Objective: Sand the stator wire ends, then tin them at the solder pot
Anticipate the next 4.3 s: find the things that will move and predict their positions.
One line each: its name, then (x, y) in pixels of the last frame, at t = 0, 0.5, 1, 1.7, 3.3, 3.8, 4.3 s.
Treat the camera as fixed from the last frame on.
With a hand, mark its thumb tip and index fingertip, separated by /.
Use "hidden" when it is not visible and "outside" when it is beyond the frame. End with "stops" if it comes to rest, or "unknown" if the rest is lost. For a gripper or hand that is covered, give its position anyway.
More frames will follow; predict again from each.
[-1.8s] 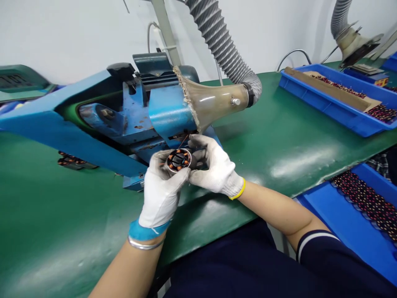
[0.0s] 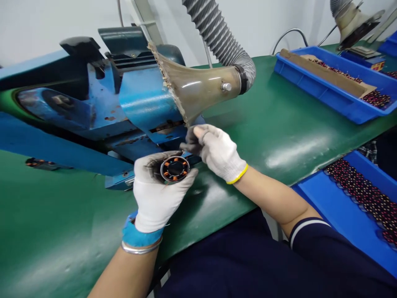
copper-wound black stator: (174, 170) (169, 146) (167, 139) (177, 159) (13, 228) hidden hidden
copper-wound black stator: hidden hidden hidden hidden hidden (103, 167) (165, 185)
left hand: (196, 166)/(168, 156) (191, 150)/(167, 135) (190, 139)/(167, 132) (193, 162)/(166, 151) (90, 215)/(46, 232) (116, 167)/(100, 162) (166, 197)/(154, 172)
right hand: (179, 129)/(187, 137) (158, 147)/(170, 140) (159, 134)/(168, 134) (183, 122)/(193, 131) (156, 198)/(155, 177) (166, 191)/(160, 180) (157, 212)/(143, 164)

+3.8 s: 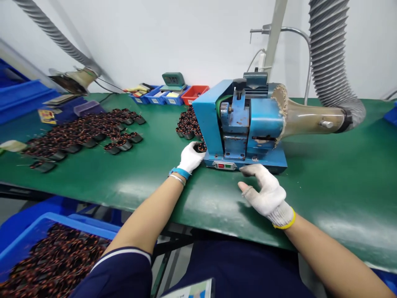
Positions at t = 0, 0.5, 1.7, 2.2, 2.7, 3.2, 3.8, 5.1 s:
copper-wound black stator: (200, 147) (241, 178) (254, 149) (246, 162) (242, 157) (242, 161) (241, 160) (243, 164)
left hand: (206, 150)/(200, 144) (240, 187)/(239, 165) (260, 156)/(251, 147) (255, 177)/(249, 148) (251, 171)/(244, 146) (246, 172)/(249, 152) (243, 169)/(244, 149) (245, 170)/(239, 154)
right hand: (240, 183)/(240, 173) (233, 193)/(233, 157) (241, 155)/(256, 140) (242, 171)/(245, 145) (270, 154)/(264, 142) (264, 162)/(265, 150) (257, 168)/(248, 149) (250, 159)/(257, 158)

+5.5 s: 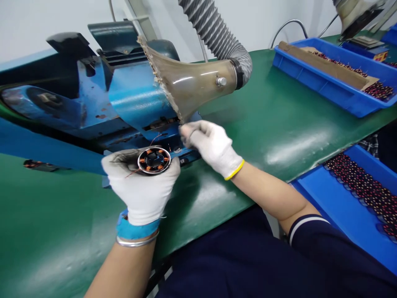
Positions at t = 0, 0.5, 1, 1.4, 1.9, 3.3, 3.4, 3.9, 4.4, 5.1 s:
copper-wound black stator: (154, 161) (160, 139) (160, 137) (161, 144) (150, 157) (160, 137) (163, 138) (124, 205) hidden hidden
left hand: (174, 157)/(138, 153) (170, 145)/(154, 133) (175, 142)/(158, 131) (179, 149)/(156, 137) (176, 154)/(136, 151) (178, 138)/(155, 137) (178, 142)/(157, 138) (140, 206)/(130, 193) (77, 203)/(45, 213) (68, 165)/(49, 170)
right hand: (165, 133)/(179, 130) (145, 145)/(153, 142) (146, 138)/(155, 139) (148, 153)/(162, 137) (181, 119)/(191, 128) (148, 137)/(161, 131) (152, 138)/(161, 133) (153, 181)/(151, 171) (156, 184)/(152, 178) (162, 190)/(150, 187)

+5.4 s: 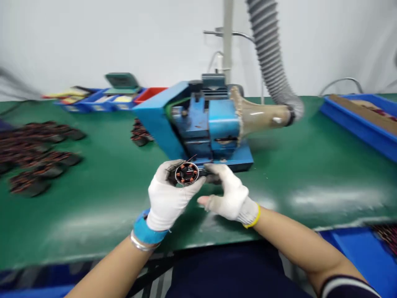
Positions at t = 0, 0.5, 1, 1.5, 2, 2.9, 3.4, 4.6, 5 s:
copper-wound black stator: (187, 174) (219, 153) (223, 146) (225, 148) (221, 159) (219, 159) (218, 166) (222, 169) (220, 156)
left hand: (200, 175)/(181, 164) (232, 159)/(213, 149) (226, 152)/(217, 145) (233, 157)/(219, 147) (227, 165)/(214, 149) (229, 163)/(213, 153) (232, 168)/(210, 157) (234, 172)/(219, 161) (229, 162)/(215, 148)
right hand: (196, 203)/(203, 166) (210, 159)/(217, 145) (214, 148)/(220, 143) (214, 154)/(222, 145) (218, 165)/(216, 149) (213, 167)/(212, 148) (236, 148)/(236, 159) (223, 152)/(230, 155) (212, 162)/(221, 150)

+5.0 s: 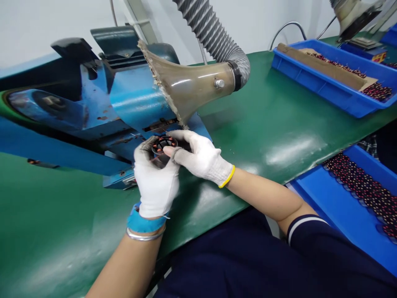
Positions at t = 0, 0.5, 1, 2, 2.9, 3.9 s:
copper-wound black stator: (164, 147) (158, 138) (161, 139) (118, 221) hidden hidden
copper-wound black stator: hidden hidden hidden hidden (52, 153) (158, 160)
left hand: (180, 151)/(157, 140) (173, 141)/(156, 130) (181, 143)/(166, 131) (128, 216)/(113, 212) (76, 152)/(50, 154) (163, 175)/(161, 153)
right hand: (151, 160)/(164, 140) (155, 140)/(155, 130) (149, 145)/(160, 131) (154, 200)/(151, 172) (162, 189)/(158, 178) (159, 183)/(157, 146)

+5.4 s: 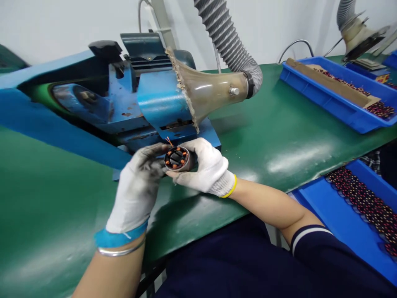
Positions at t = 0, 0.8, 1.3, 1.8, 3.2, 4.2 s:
copper-wound black stator: (178, 159) (176, 136) (177, 142) (177, 158) (177, 166) (176, 137)
left hand: (178, 164)/(167, 148) (185, 140)/(176, 132) (187, 143)/(174, 137) (182, 175)/(170, 139) (182, 174)/(178, 153) (188, 143)/(177, 133)
right hand: (164, 175)/(174, 149) (159, 147)/(176, 132) (164, 153)/(177, 134) (164, 180)/(168, 142) (187, 138)/(190, 140) (161, 149)/(170, 133)

